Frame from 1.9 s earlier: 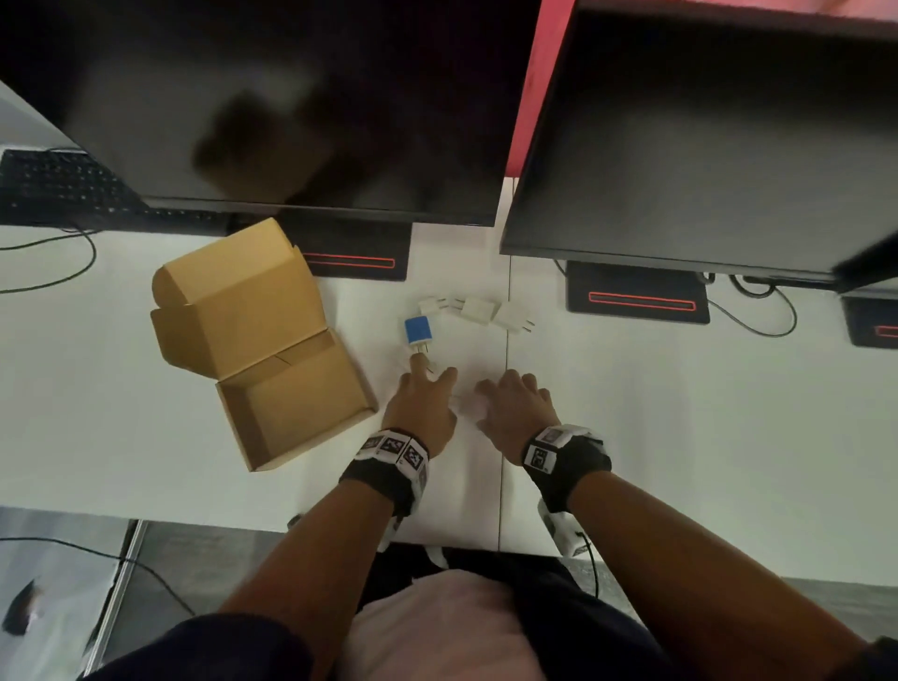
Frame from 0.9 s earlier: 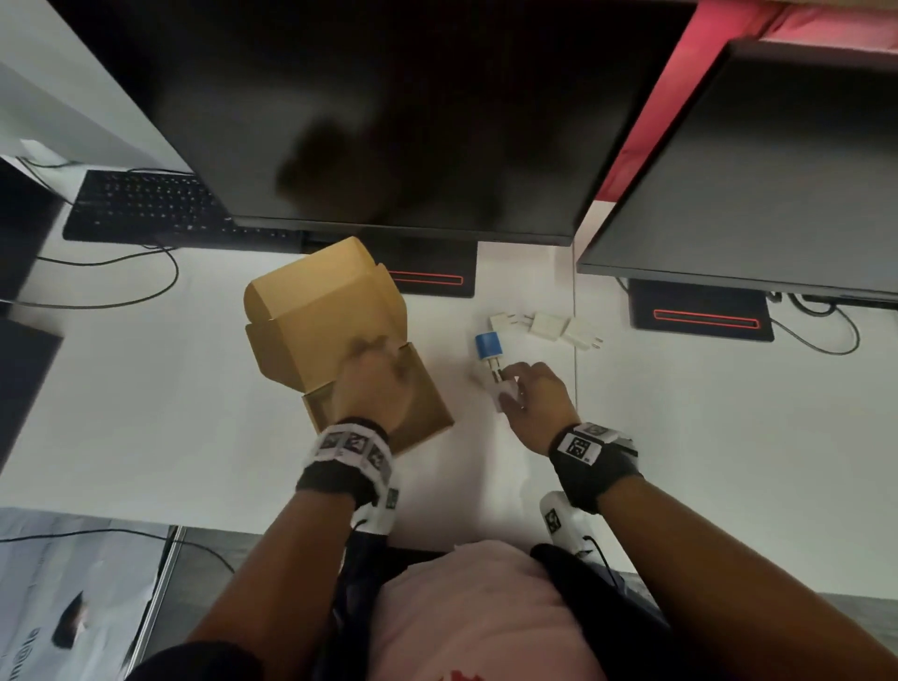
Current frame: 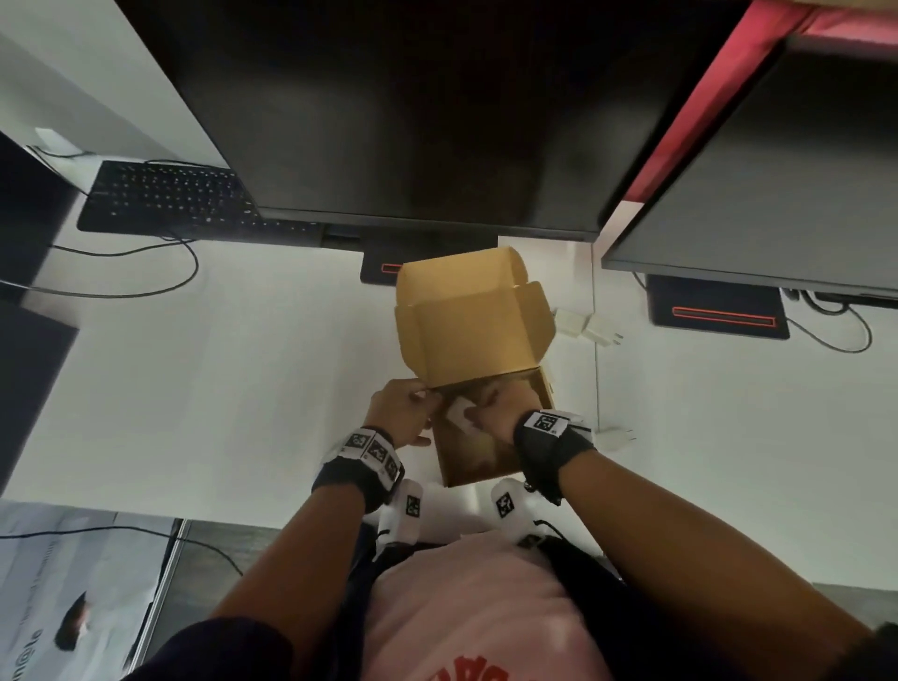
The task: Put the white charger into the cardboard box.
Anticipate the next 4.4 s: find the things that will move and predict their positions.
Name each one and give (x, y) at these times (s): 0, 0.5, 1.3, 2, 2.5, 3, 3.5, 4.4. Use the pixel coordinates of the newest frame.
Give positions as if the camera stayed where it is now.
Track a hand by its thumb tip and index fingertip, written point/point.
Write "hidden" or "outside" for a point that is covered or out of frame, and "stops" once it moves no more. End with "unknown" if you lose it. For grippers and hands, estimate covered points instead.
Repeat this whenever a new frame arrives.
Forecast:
cardboard box: (480, 376) (474, 370) (436, 350) (434, 343) (432, 342) (431, 341) (447, 355) (451, 356)
white charger: (460, 413) (445, 403) (408, 373) (412, 375) (409, 367) (408, 367) (422, 378) (422, 378)
white charger: (568, 322) (568, 322) (545, 307) (440, 362) (449, 357) stops
white charger: (612, 440) (612, 440) (612, 440) (612, 440) (594, 427) (576, 415) (465, 371) (470, 363)
white charger: (600, 330) (600, 330) (600, 330) (600, 330) (600, 330) (600, 330) (600, 330) (585, 340)
left hand: (440, 399)/(440, 398) (440, 413)/(435, 405) (413, 391)/(401, 375) (404, 386)/(406, 375) (434, 364)/(405, 360) (434, 365)/(404, 357) (446, 383)/(418, 381) (446, 378)/(418, 373)
right hand: (467, 413)/(475, 406) (460, 414)/(465, 419) (559, 335)/(550, 307) (450, 377)/(455, 374) (476, 362)/(480, 366) (576, 431)/(572, 404) (462, 372)/(465, 375) (593, 357)/(580, 333)

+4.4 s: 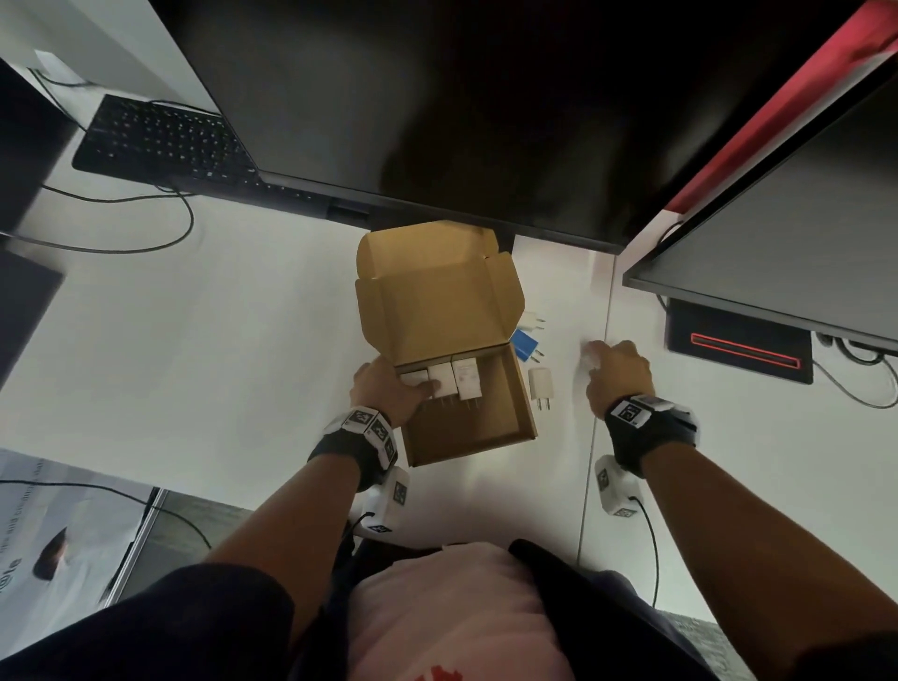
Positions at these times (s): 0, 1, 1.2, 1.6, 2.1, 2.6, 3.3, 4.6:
blue charger: (523, 344) (523, 344) (523, 344) (523, 344) (523, 344) (523, 344) (523, 344) (546, 387)
white charger: (592, 355) (482, 363) (487, 361) (485, 358) (483, 349) (488, 361) stops
white charger: (540, 383) (540, 383) (540, 383) (540, 383) (542, 380) (543, 377) (421, 408) (420, 422)
left hand: (439, 379)/(411, 367) (440, 377)/(410, 369) (442, 375)/(409, 367) (443, 374)/(410, 369) (433, 364)/(405, 361) (401, 390)/(405, 374) (400, 387)/(399, 372) (405, 383)/(402, 371)
right hand: (598, 376)/(588, 347) (485, 387)/(486, 367) (487, 406)/(481, 380) (490, 402)/(489, 371) (485, 387)/(480, 369) (527, 392)/(552, 377) (430, 425)/(440, 415) (540, 395)/(553, 385)

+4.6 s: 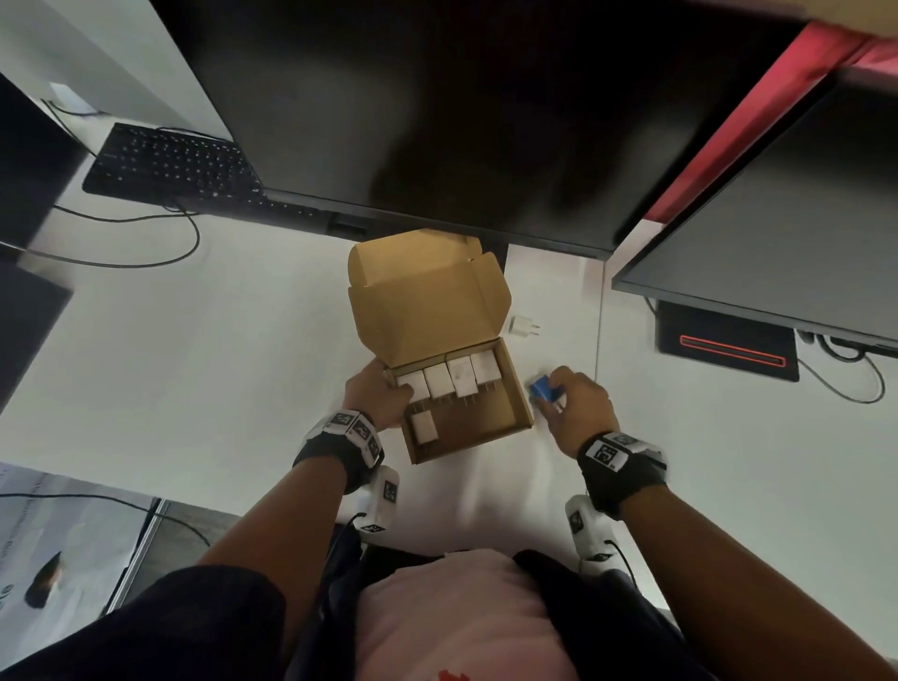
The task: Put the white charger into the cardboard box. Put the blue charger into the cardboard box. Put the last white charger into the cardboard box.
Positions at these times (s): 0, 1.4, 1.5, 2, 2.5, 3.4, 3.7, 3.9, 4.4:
cardboard box: (442, 352) (443, 352) (443, 352) (444, 352) (443, 354) (438, 409) (443, 386) (448, 366) (459, 360)
blue charger: (543, 389) (446, 422) stops
small white charger: (522, 326) (522, 342) (533, 348) (467, 418) (452, 437) (355, 635) stops
left hand: (406, 388)/(404, 377) (411, 387)/(409, 375) (402, 391)/(403, 370) (355, 327)/(378, 337) (381, 329)/(386, 336) (367, 405)/(382, 382) (374, 350)/(394, 330) (395, 321)/(405, 303) (384, 237)/(405, 252)
right hand: (538, 397)/(550, 387) (535, 359)/(511, 332) (539, 358)/(524, 337) (473, 422)/(469, 411) (458, 432)/(472, 407) (495, 348)/(495, 336) (493, 332)/(497, 313) (510, 317)/(514, 298) (574, 277)/(553, 280)

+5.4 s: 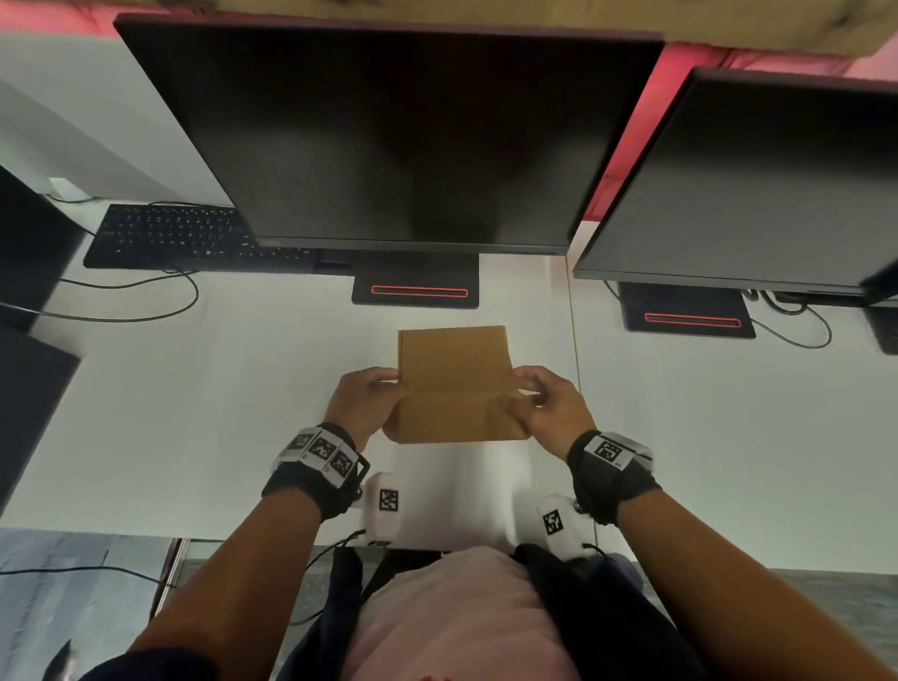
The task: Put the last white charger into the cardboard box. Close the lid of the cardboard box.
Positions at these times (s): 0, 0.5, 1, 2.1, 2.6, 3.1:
cardboard box: (455, 385) (456, 385) (459, 389) (466, 379) (466, 376) (472, 366)
left hand: (415, 386)/(413, 375) (409, 394)/(398, 383) (421, 419)/(415, 427) (428, 400)/(412, 360) (416, 407)/(424, 376) (444, 400)/(452, 349)
right hand: (500, 398)/(508, 376) (501, 402)/(508, 381) (507, 419)/(515, 419) (515, 424)/(521, 410) (518, 428)/(522, 409) (522, 409)/(514, 368)

